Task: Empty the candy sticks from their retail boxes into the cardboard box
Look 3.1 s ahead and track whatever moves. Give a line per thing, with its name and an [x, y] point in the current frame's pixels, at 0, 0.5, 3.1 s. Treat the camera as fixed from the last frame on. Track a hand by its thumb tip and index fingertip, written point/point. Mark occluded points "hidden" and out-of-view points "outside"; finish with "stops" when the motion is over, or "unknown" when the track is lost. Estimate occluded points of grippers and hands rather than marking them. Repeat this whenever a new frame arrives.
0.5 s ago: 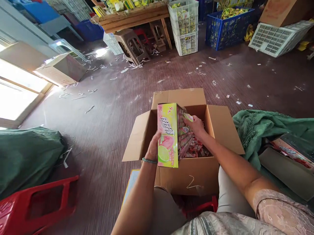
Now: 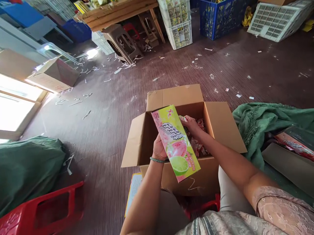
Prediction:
right hand: [176, 120]/[182, 122] [182, 116]/[189, 121] unknown

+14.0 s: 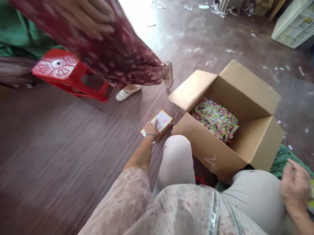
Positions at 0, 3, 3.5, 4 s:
lime-green candy box: [310, 195] [303, 185] stops
pink and yellow grapefruit candy box: hidden [233, 102] [247, 99] [265, 94]
right hand: [286, 166]/[284, 154] [250, 107]/[243, 109] unknown

